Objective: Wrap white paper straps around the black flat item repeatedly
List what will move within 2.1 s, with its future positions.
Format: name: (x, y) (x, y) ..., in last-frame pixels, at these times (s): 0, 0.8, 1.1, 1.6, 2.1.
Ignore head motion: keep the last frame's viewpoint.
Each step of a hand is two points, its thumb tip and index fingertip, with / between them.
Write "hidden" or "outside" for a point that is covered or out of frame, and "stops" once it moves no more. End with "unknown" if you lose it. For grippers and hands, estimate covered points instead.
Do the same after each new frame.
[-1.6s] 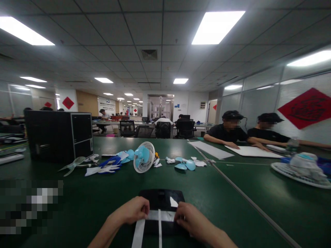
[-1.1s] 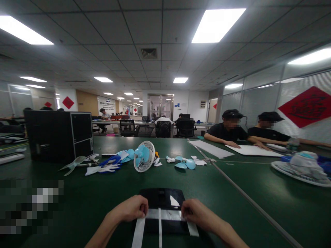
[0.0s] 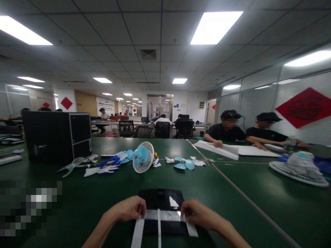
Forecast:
left hand: (138, 221)/(144, 217) (138, 220)/(144, 217) (139, 218)/(144, 215) (124, 191)/(124, 191) (125, 193)/(124, 188)
right hand: (190, 221)/(182, 218) (191, 221)/(182, 218) (191, 221)/(183, 217) (167, 201)/(163, 193) (165, 193)/(164, 187)

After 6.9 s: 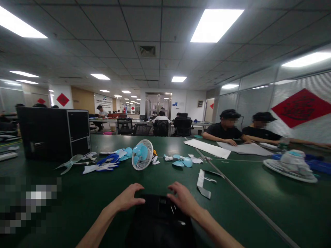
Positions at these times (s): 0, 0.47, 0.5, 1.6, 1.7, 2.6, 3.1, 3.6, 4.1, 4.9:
black flat glossy panel: (160, 221) (162, 221) (162, 220) (157, 207) (157, 204) stops
white paper strap piece: (201, 183) (201, 179) (201, 179) (178, 166) (170, 174) (158, 208) (153, 209) (153, 210) (150, 210) (153, 210)
left hand: (144, 200)/(145, 188) (147, 219)/(150, 193) (147, 219)/(150, 193) (144, 199)/(145, 184) (144, 192)/(145, 183) (142, 209)/(141, 209) (137, 211)/(135, 211) (141, 210)/(152, 210) (144, 209)/(153, 210) (147, 210)/(154, 208)
right hand: (171, 194)/(169, 189) (199, 188)/(201, 187) (199, 187)/(201, 187) (197, 180)/(193, 182) (193, 187)/(190, 189) (183, 209)/(181, 208) (177, 209)/(175, 207) (178, 211)/(174, 210) (156, 226)/(147, 216) (155, 246)/(149, 227)

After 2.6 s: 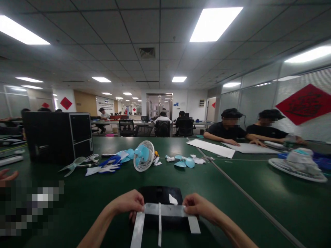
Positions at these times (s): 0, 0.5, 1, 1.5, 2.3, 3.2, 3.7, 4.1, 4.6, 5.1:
white paper strap piece: (160, 209) (155, 211) (156, 211) (152, 211) (155, 211) stops
left hand: (144, 211)/(143, 211) (139, 213)/(137, 213) (143, 212)/(154, 212) (146, 211)/(156, 211) (149, 212)/(156, 210) (149, 211)/(152, 210) (151, 212)/(152, 210) (146, 212)/(151, 209) (141, 213)/(144, 210) (133, 190)/(132, 192)
right hand: (185, 211)/(184, 210) (180, 211)/(178, 209) (181, 212)/(177, 212) (158, 229)/(150, 218) outside/(151, 229) (162, 228)/(156, 222) (166, 218)/(158, 217) (175, 213)/(168, 218) (182, 214)/(175, 214) (179, 206)/(176, 204)

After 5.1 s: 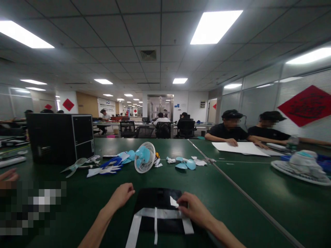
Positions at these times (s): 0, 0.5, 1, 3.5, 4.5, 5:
black flat glossy panel: (159, 209) (160, 210) (191, 210) hidden (235, 214) (237, 216)
white paper strap piece: (156, 214) (157, 213) (181, 201) hidden (208, 183) (208, 183)
left hand: (134, 191)/(133, 193) (125, 190)/(121, 184) stops
right hand: (180, 208)/(177, 206) (162, 193)/(161, 187) (193, 191)/(193, 188) unknown

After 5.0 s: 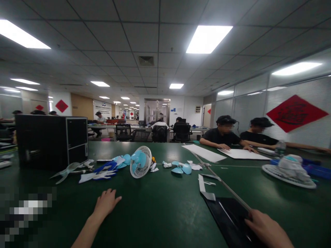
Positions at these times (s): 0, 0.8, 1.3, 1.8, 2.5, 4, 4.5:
black flat glossy panel: (231, 220) (166, 229) (170, 225) (166, 225) (164, 225) (161, 216) (161, 216)
white paper strap piece: (203, 188) (203, 188) (203, 185) (206, 185) (210, 183) (159, 209) (157, 222)
left hand: (120, 197)/(116, 191) (139, 200)/(138, 191) (151, 231)/(153, 202) (148, 224)/(148, 200) (149, 219)/(147, 196) (144, 207)/(143, 209) (142, 224)/(139, 224)
right hand: (247, 219)/(250, 223) (177, 221)/(172, 217) (206, 194)/(207, 193) (207, 195)/(209, 197) (217, 191)/(215, 195) (185, 211)/(185, 212) (183, 221)/(182, 222)

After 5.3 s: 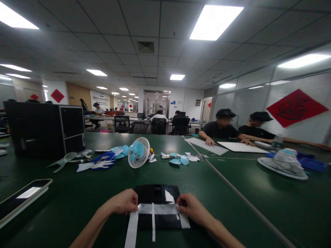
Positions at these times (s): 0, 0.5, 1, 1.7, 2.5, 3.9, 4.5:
left hand: (137, 210)/(136, 211) (139, 210)/(145, 209) (142, 211)/(155, 212) (146, 211)/(155, 212) (144, 212)/(155, 211) (140, 213)/(144, 212) (126, 189)/(127, 187)
right hand: (179, 208)/(176, 207) (180, 209)/(177, 208) (179, 207)/(177, 208) (156, 232)/(148, 218) (156, 236)/(150, 228) (175, 212)/(168, 214) (177, 200)/(173, 200)

